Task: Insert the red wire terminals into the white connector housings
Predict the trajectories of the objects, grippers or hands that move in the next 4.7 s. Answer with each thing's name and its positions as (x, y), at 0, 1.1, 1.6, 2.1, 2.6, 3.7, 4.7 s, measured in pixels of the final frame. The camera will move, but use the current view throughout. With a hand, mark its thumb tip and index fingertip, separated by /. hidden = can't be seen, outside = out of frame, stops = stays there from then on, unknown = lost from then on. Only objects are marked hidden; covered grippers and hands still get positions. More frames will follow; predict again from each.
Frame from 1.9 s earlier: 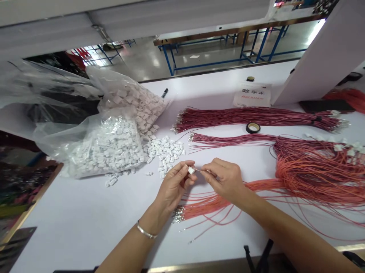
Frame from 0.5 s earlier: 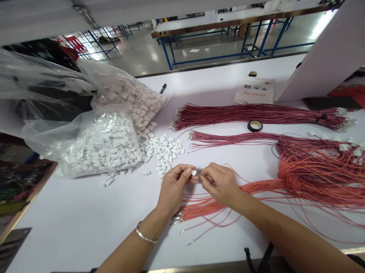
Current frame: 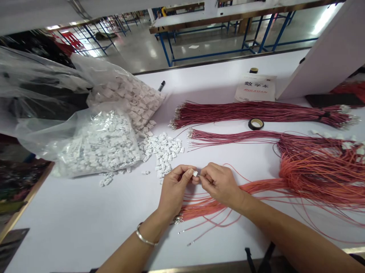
left hand: (195, 170)/(196, 171) (200, 177)/(199, 168) (200, 178)/(200, 171) (199, 178)/(201, 173) (195, 174)/(197, 173) (197, 173)/(197, 172) (198, 173)/(195, 166)

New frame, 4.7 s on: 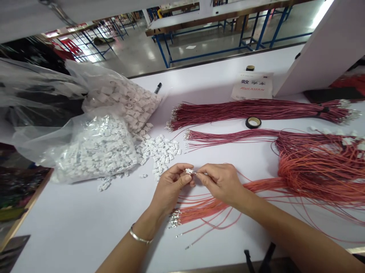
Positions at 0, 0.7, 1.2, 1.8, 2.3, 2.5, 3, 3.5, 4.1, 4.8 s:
left hand: (193, 175)/(192, 169) (191, 174)/(192, 171) (194, 178)/(196, 173) (195, 177)/(194, 176) (195, 178)/(196, 178) (195, 177)/(197, 182) (194, 173)/(196, 178) (194, 174)/(196, 181) (193, 172)/(191, 183) (196, 173)/(194, 187)

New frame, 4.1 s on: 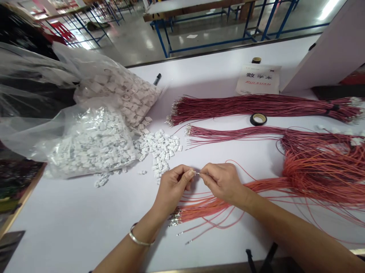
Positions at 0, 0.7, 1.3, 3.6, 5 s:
white connector housing: (193, 173) (197, 174) (195, 174) outside (338, 105)
red wire with metal terminal: (200, 174) (201, 174) (201, 174) (328, 134) (287, 135)
left hand: (195, 170)/(193, 181) (198, 171)/(196, 185) (197, 170)/(195, 183) (222, 172)/(227, 166) (283, 143)/(265, 146)
right hand: (203, 174)/(205, 180) (203, 174)/(205, 181) (202, 173)/(202, 177) (355, 109)/(344, 108) (308, 115)/(304, 122)

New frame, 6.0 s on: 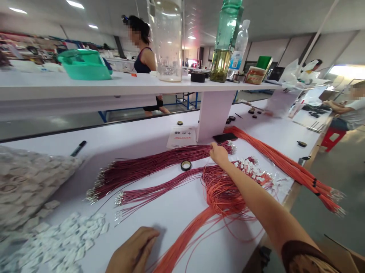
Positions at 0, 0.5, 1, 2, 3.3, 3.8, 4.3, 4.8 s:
red wire with metal terminal: (208, 167) (206, 163) (210, 162) (208, 154) hidden hidden hidden hidden
left hand: (155, 242)/(160, 239) (154, 237)/(160, 239) (195, 163)/(197, 164) (203, 148)/(201, 147) (164, 176)/(169, 174) outside outside outside
right hand: (213, 151)/(211, 147) (212, 160)/(213, 157) (224, 157)/(222, 152) (215, 159)/(215, 159) (231, 162)/(226, 160) (190, 238)/(187, 235) (167, 215)/(169, 216) (156, 225)/(155, 228)

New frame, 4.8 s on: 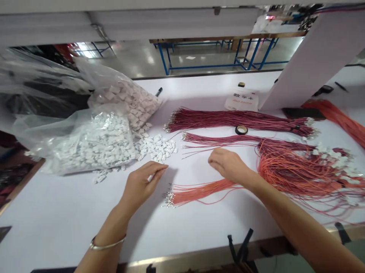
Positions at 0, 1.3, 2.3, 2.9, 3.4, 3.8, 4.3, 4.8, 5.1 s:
white connector housing: hidden hidden hidden (161, 170) (172, 168) (177, 162) (179, 166) (179, 163) (179, 167)
orange-red wire with metal terminal: hidden (216, 178) (194, 181) (185, 166) (185, 162) (192, 160) (189, 165) stops
left hand: (163, 170)/(167, 169) (187, 194)/(194, 190) (180, 183)/(187, 175) (162, 173)/(162, 171) (176, 170)/(174, 168) (183, 163)/(177, 161) (184, 168)/(181, 165) (177, 162)/(183, 161) (177, 163)/(182, 164)
right hand: (210, 164)/(208, 165) (221, 165)/(221, 170) (203, 194)/(206, 197) (189, 166)/(189, 169) (190, 164)/(187, 166) (193, 160)/(193, 163) (190, 164)/(190, 167) (192, 164)/(194, 169) (193, 164)/(197, 170)

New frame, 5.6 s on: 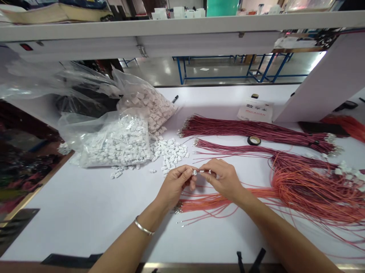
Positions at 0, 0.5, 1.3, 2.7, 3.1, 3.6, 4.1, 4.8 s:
orange-red wire with metal terminal: (204, 171) (204, 169) (204, 171) (233, 174) stops

